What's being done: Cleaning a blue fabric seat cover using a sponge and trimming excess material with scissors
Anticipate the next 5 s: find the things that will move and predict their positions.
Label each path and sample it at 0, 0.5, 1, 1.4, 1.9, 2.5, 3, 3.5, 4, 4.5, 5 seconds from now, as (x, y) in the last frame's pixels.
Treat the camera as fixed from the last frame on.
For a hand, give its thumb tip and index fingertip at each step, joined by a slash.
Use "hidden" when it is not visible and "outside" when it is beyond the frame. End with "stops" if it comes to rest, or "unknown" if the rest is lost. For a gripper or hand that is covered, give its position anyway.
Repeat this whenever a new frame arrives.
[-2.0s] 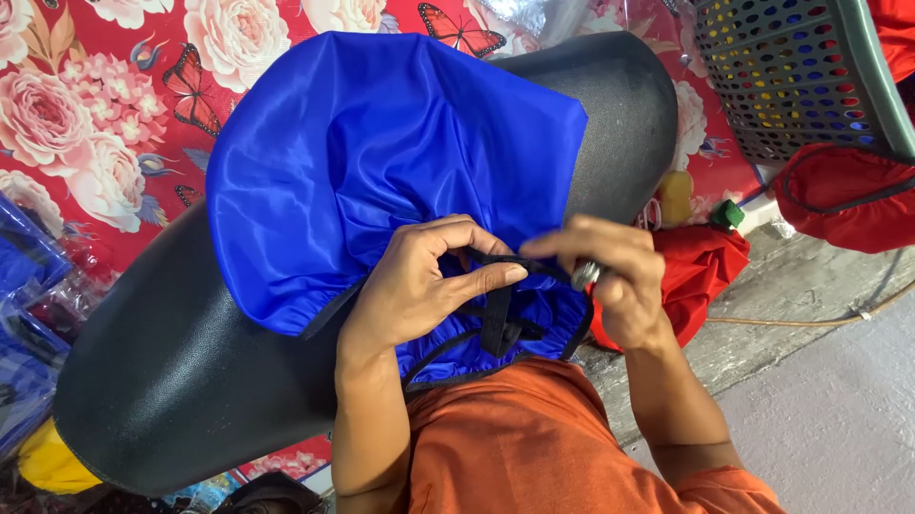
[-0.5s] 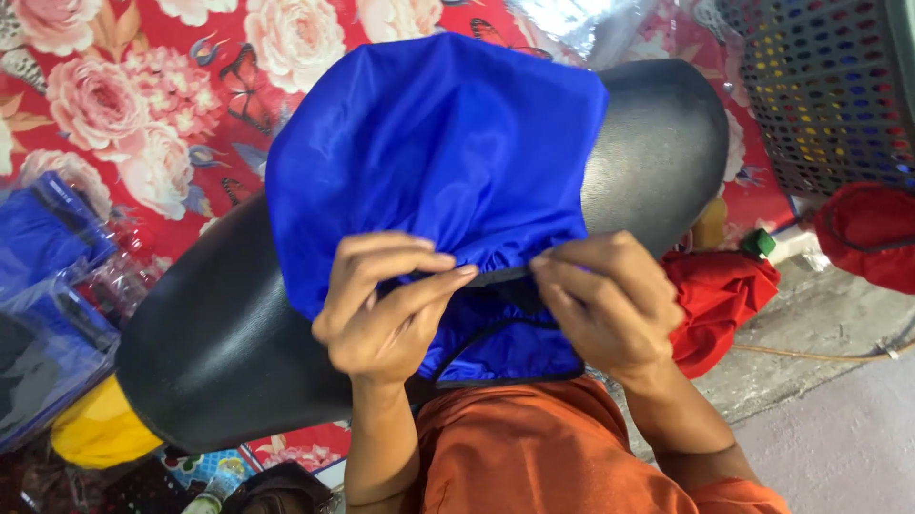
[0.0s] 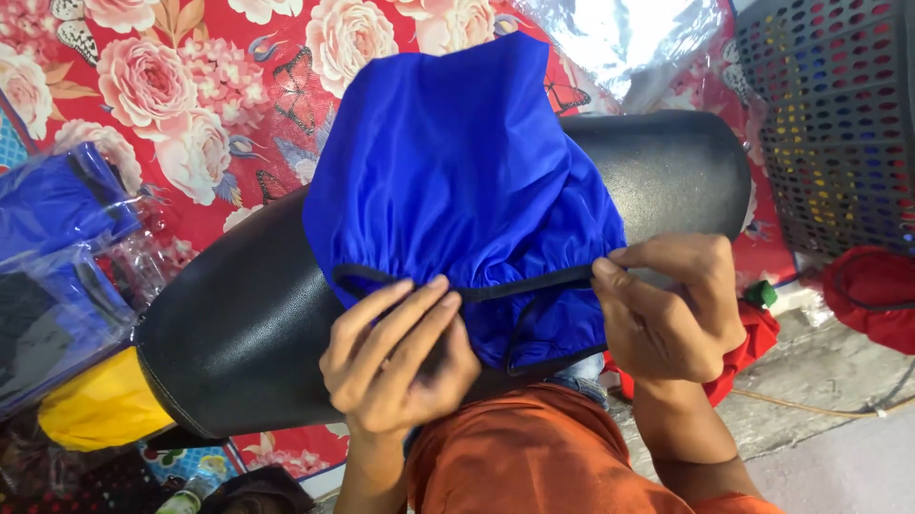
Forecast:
left hand: (442, 309)/(454, 296) (471, 266)/(478, 279) (424, 277)/(431, 292) (461, 269)/(468, 259) (426, 256)/(432, 274) (434, 261)/(453, 254) (387, 269)/(403, 275) (537, 249)/(548, 247) (459, 263)/(471, 271) (431, 264)/(434, 269) (438, 253)/(439, 287)
right hand: (598, 255)/(613, 288) (591, 244)/(592, 267) (669, 212)/(665, 233) (586, 238)/(586, 226) (620, 225)/(615, 258) (599, 250)/(583, 242) (610, 232)/(621, 266) (626, 257)/(633, 275) (671, 226)/(667, 249) (676, 233)/(684, 251) (617, 243)/(612, 271)

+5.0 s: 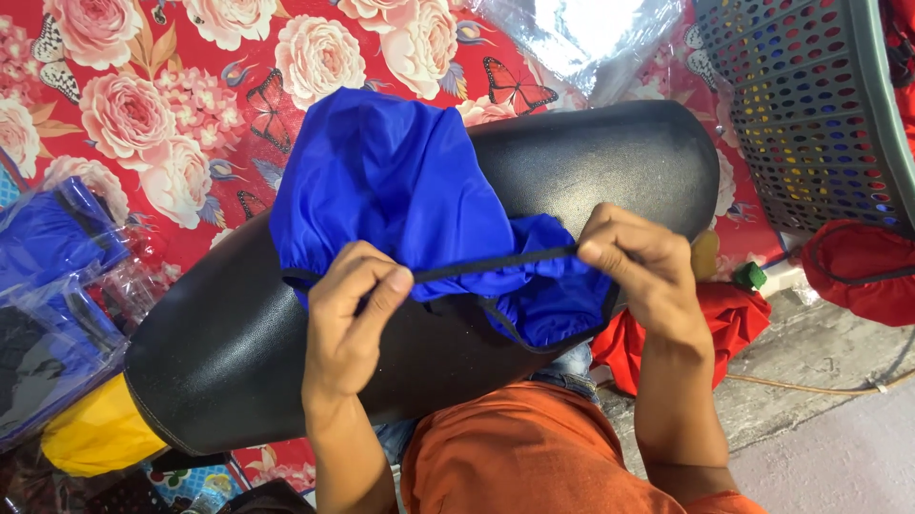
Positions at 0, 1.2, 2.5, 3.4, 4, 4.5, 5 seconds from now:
left hand: (401, 265)/(407, 298) (391, 295)/(415, 295) (379, 262)/(382, 286) (414, 260)/(420, 293) (421, 273)/(423, 289) (410, 283)/(421, 278) (474, 267)/(483, 282)
right hand: (581, 242)/(580, 270) (603, 248)/(625, 277) (601, 201)/(607, 221) (575, 232)/(583, 272) (576, 246)/(577, 264) (608, 236)/(626, 275) (561, 278)/(583, 293)

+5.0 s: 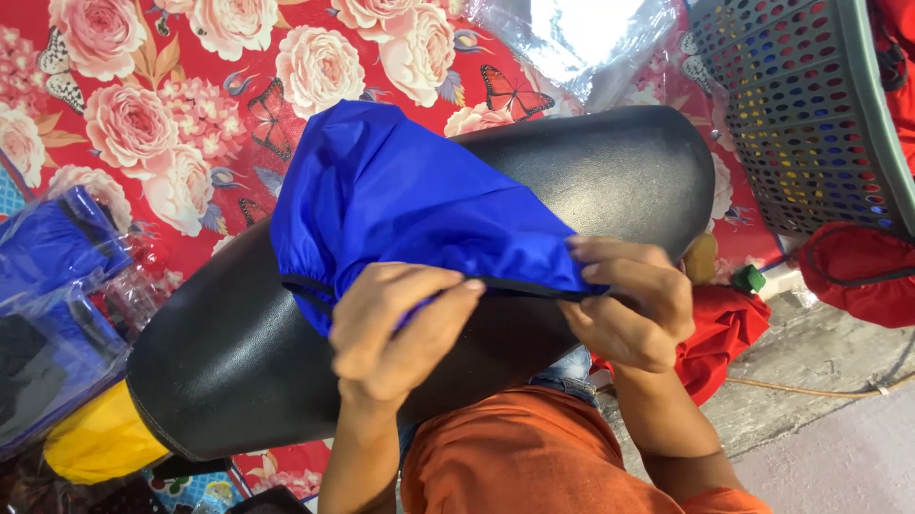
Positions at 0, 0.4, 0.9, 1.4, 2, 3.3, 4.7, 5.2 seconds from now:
blue fabric seat cover: (407, 211) (416, 214) (419, 213) (406, 207) (422, 218) (424, 210) (437, 235) (439, 235)
left hand: (472, 273)/(481, 287) (411, 260)/(420, 277) (363, 254)/(368, 265) (450, 293)/(458, 296) (394, 255)/(404, 281) (484, 281)/(507, 273) (369, 286)/(367, 312) (360, 287)/(357, 307)
right hand: (560, 283)/(582, 297) (603, 226)/(597, 240) (610, 188)/(613, 204) (542, 272)/(539, 270) (598, 213)/(596, 238) (564, 275)/(599, 309) (591, 224)/(601, 237) (606, 215)/(615, 229)

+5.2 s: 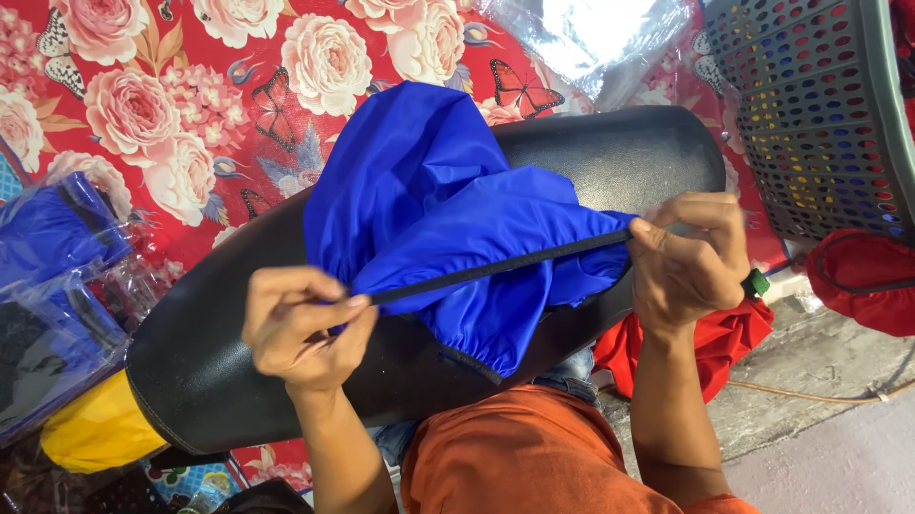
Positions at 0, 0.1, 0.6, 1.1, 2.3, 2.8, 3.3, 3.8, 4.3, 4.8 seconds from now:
blue fabric seat cover: (450, 228) (450, 226) (450, 236) (450, 235) (435, 222) (445, 222) (395, 269) (465, 303) (466, 266) (468, 245)
left hand: (369, 279)/(366, 299) (416, 283)/(410, 300) (399, 276)/(404, 306) (371, 254)/(382, 283) (422, 266)/(410, 245) (376, 316)/(362, 292) (323, 306)/(314, 333) (288, 325)/(275, 350) (319, 322)/(345, 336) (303, 299)/(302, 326)
right hand: (621, 213)/(629, 228) (603, 224)/(608, 233) (594, 255)/(604, 280) (616, 209)/(617, 248) (520, 245)/(526, 228) (588, 226)/(608, 248) (431, 337)/(453, 312) (686, 432)/(637, 368) (560, 260)/(571, 262) (625, 222)/(630, 261)

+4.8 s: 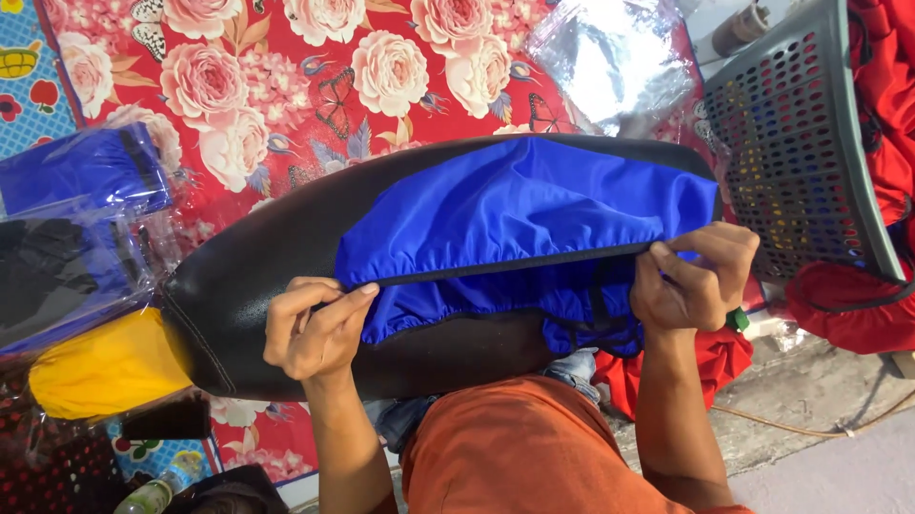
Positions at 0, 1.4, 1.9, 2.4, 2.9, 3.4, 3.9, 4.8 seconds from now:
blue fabric seat cover: (526, 236) (534, 231) (542, 218) (540, 223) (545, 219) (552, 216) (541, 222) (530, 230)
left hand: (363, 269)/(367, 288) (402, 232)/(401, 257) (445, 255)/(460, 259) (362, 274)/(391, 304) (497, 243)/(512, 261) (535, 246)/(549, 261) (488, 218)/(503, 237) (433, 225)/(449, 242)
right hand: (656, 235)/(662, 265) (599, 214)/(593, 235) (541, 254)/(567, 244) (607, 234)/(588, 293) (600, 239)/(588, 296) (590, 232)/(580, 291) (585, 262)/(575, 268) (625, 205)/(627, 227)

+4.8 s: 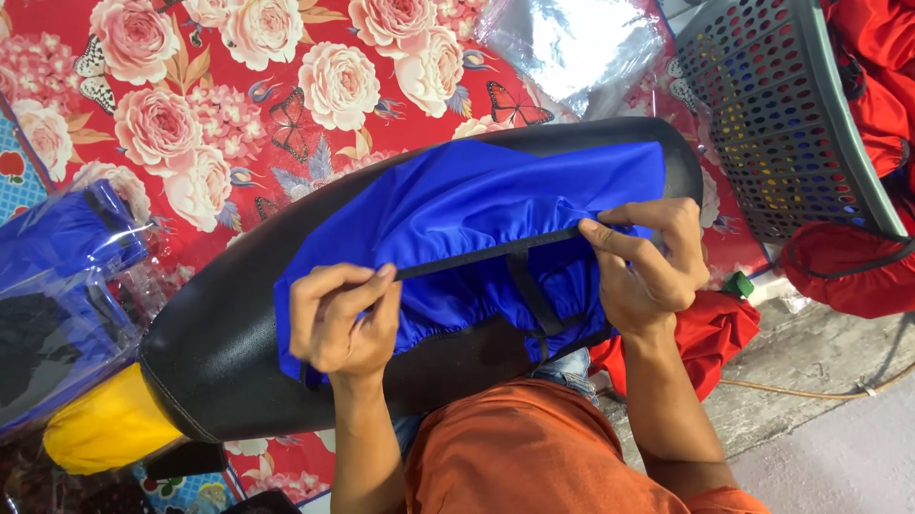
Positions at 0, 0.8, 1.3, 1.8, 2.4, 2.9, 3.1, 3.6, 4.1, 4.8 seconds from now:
blue fabric seat cover: (479, 246) (483, 233) (478, 245) (477, 234) (522, 237) (555, 235) (575, 233) (580, 243) stops
left hand: (379, 254)/(395, 270) (432, 239)/(436, 235) (431, 247)/(427, 259) (428, 240)/(424, 250) (520, 224)/(520, 226) (635, 275)/(630, 250) (622, 260)/(614, 250) (589, 254)/(580, 247) (583, 260)/(573, 246) (575, 257)/(567, 245)
right hand: (576, 206)/(581, 229) (489, 288)/(496, 233) (581, 204)/(542, 258) (520, 294)/(528, 246) (550, 278)/(565, 263) (604, 276)/(624, 276) (599, 281)/(621, 273) (710, 299)/(699, 288) (648, 290)/(653, 291) (618, 316)/(633, 311)

